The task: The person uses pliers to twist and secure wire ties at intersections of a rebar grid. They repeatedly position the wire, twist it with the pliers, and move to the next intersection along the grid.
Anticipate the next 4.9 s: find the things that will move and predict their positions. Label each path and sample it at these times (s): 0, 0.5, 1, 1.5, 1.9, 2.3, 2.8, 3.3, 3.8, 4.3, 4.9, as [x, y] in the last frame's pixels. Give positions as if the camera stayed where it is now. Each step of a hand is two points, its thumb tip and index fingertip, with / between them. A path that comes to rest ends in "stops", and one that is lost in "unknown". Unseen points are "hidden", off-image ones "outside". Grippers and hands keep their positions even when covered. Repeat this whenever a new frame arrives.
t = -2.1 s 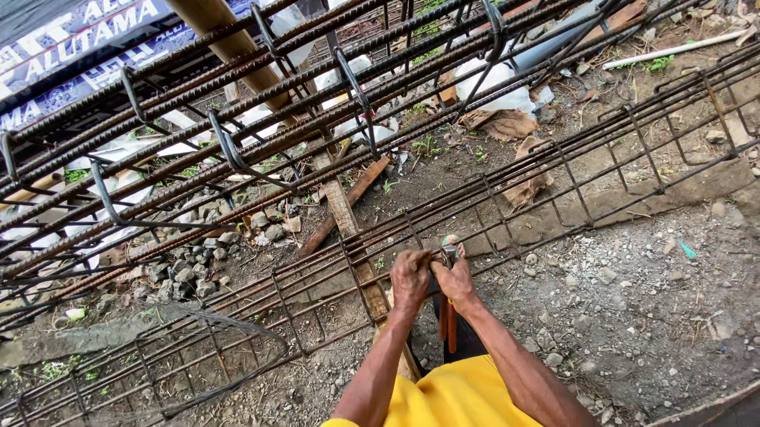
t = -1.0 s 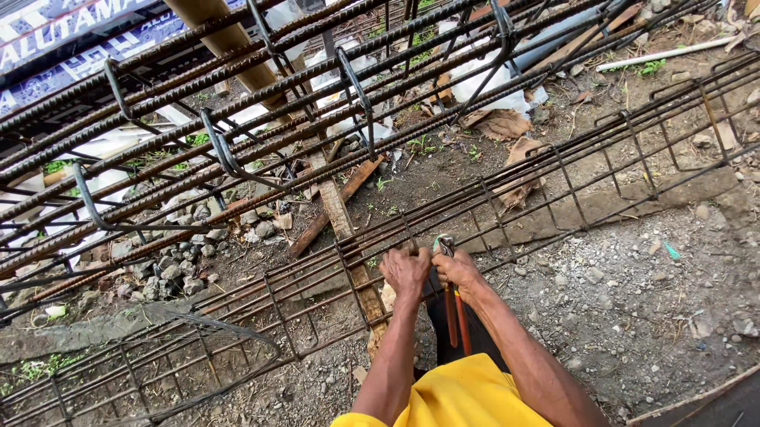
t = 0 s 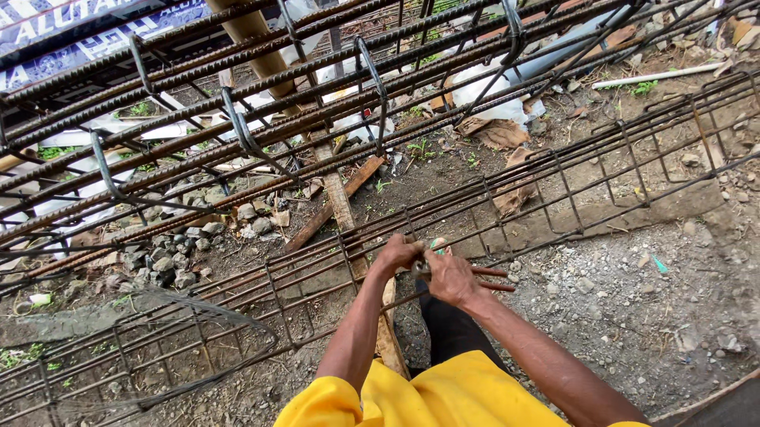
red-handled pliers: [465, 269] [463, 264] [473, 255] [488, 262] [468, 293] [493, 283] [489, 272] [480, 259] [470, 256] [476, 237] [476, 241]
left hand: [427, 245]/[424, 254] [417, 269]/[418, 268] [417, 263]/[412, 268] [416, 264]/[412, 269] [419, 262]/[413, 268] [432, 271]/[425, 271] [424, 277]/[425, 264] [428, 273]/[431, 262] [432, 283]/[410, 253] [474, 244]/[457, 219] [488, 256]/[466, 216]
right hand: [436, 274]/[427, 260] [435, 270]/[428, 255] [435, 247]/[440, 247] [444, 270]/[457, 271] [439, 297]/[428, 284] [470, 283]/[470, 275] [480, 281]/[475, 272] [477, 270]/[473, 268] [459, 267]/[476, 269] [487, 246]/[488, 248] [483, 252]/[485, 230]

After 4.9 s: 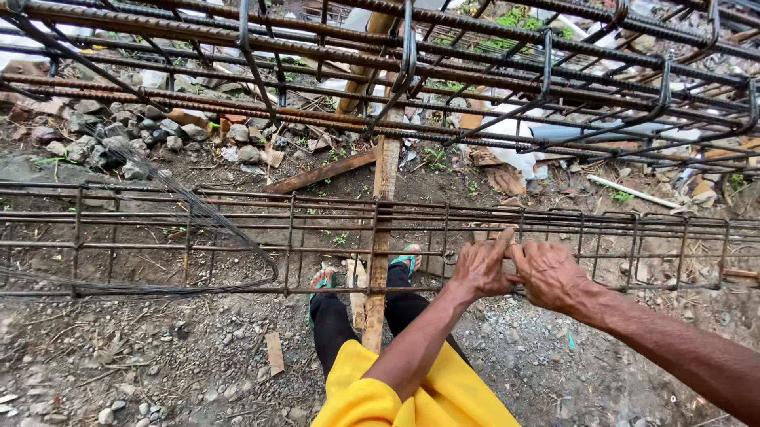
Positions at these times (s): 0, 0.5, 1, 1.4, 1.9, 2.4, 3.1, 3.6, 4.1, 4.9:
red-handled pliers: [511, 267] [509, 285] [511, 276] [512, 281] [508, 278] [513, 282] [486, 342] [446, 426] [440, 416] [469, 394]
left hand: [517, 285]/[510, 241] [500, 288]/[503, 275] [517, 283]/[513, 258] [522, 297]/[514, 275] [518, 297]/[511, 279] [517, 296]/[507, 291] [504, 341]/[469, 344] outside/[432, 412] [445, 424]/[424, 424] outside
right hand: [513, 280]/[524, 261] [516, 300]/[532, 297] [533, 292]/[523, 270] [517, 313]/[530, 294] [526, 301]/[534, 303] [530, 299]/[535, 295] [502, 346]/[508, 341] [442, 397]/[454, 418] [429, 410]/[418, 407] [464, 402]/[449, 388]

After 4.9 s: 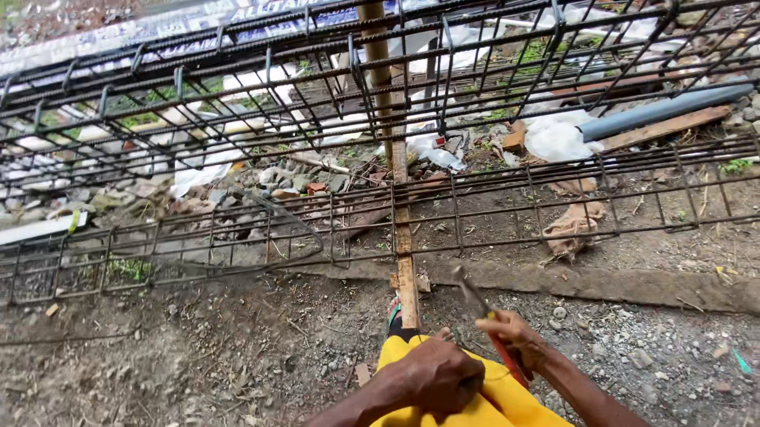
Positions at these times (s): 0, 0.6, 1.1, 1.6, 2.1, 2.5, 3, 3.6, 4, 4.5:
red-handled pliers: [492, 325] [517, 287] [423, 298] [431, 302] [433, 293] [447, 286] [433, 263] [415, 252] [417, 255] [419, 269]
thin piece of tie wire: hidden [462, 364] [396, 272] [397, 260] [404, 252] [409, 257] [400, 245] [392, 229] [392, 231] [398, 229]
left hand: [469, 379]/[467, 385] [428, 351]/[441, 354] [389, 274]/[392, 278] [384, 237]/[394, 241] [399, 243]/[399, 238] [382, 230]/[384, 229] [389, 233]/[389, 243] [379, 213]/[383, 214] [381, 214]/[383, 215] [390, 224]/[392, 224]
right hand: [483, 327]/[476, 327] [512, 276]/[497, 284] [399, 272]/[400, 284] [414, 283]/[410, 272] [420, 281]/[412, 271] [429, 273]/[426, 274] [412, 254]/[413, 257] [401, 243]/[403, 247] stops

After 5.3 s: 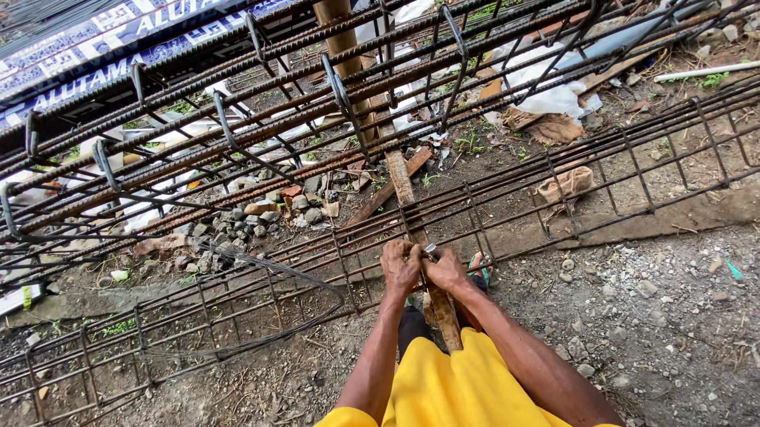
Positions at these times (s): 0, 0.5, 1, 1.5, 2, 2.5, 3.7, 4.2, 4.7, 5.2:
red-handled pliers: [449, 281] [455, 279] [446, 266] [443, 259] [441, 253] [437, 255] [445, 257] [444, 261] [452, 269] [446, 264]
left hand: [416, 247]/[414, 251] [418, 246]/[411, 254] [416, 245]/[407, 248] [414, 245]/[407, 248] [402, 256]/[408, 239] [409, 259]/[408, 248] [408, 255]/[413, 259] [410, 252]/[413, 258] [411, 249]/[413, 252] [416, 249]/[414, 259]
right hand: [420, 263]/[425, 263] [426, 249]/[427, 246] [425, 251]/[421, 244] [423, 256]/[424, 256] [415, 251]/[419, 250] [413, 245]/[417, 246] [422, 255]/[424, 250] [422, 250]/[424, 250] [420, 247]/[421, 245] [418, 248]/[417, 245]

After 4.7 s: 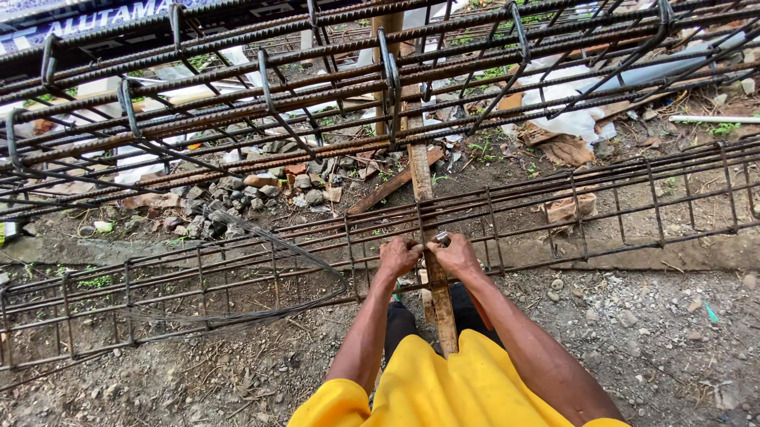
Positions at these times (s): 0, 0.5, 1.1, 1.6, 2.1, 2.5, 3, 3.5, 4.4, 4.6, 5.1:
left hand: [421, 247]/[423, 251] [427, 249]/[423, 258] [426, 248]/[423, 257] [411, 243]/[409, 251] [415, 241]/[414, 250] [415, 242]/[414, 245] [417, 244]/[411, 249] [409, 249]/[410, 258] [407, 256]/[415, 255] stops
right hand: [433, 248]/[432, 246] [430, 247]/[428, 244] [432, 250]/[432, 250] [436, 260]/[436, 262] [430, 261]/[429, 257] [439, 258]/[441, 259] [432, 270]/[432, 274] [438, 271]/[440, 276] [444, 275]/[426, 242] [441, 271]/[423, 250] [436, 275]/[428, 262]

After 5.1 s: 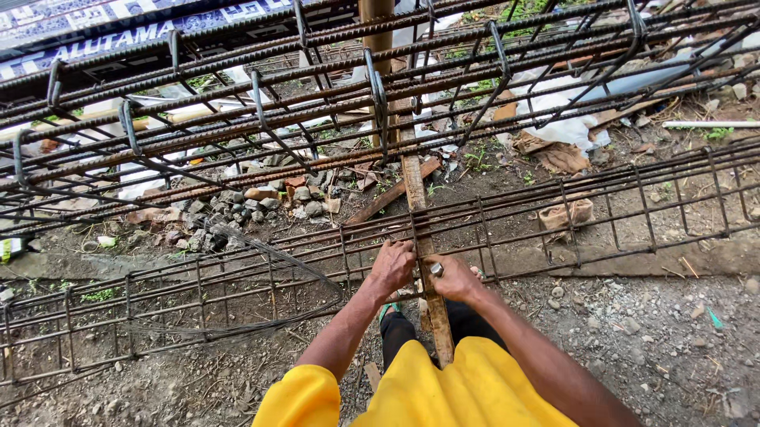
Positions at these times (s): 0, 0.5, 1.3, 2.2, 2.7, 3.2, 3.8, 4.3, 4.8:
red-handled pliers: [456, 283] [463, 300] [467, 290] [458, 295] [467, 295] [445, 240] [461, 300] [484, 297] [495, 256]
left hand: [408, 264]/[409, 266] [409, 259]/[409, 261] [411, 261]/[407, 258] [415, 270]/[411, 255] [423, 269]/[413, 246] [419, 261]/[400, 240] [427, 263]/[426, 260] [410, 241]/[416, 251] [404, 240]/[411, 250]
right hand: [431, 281]/[423, 268] [433, 283]/[431, 277] [429, 262]/[440, 259] [423, 256]/[427, 258] [428, 267]/[436, 270] [428, 238]/[432, 238] [426, 257]/[437, 268] [463, 294]/[469, 293] [509, 279]/[498, 266]

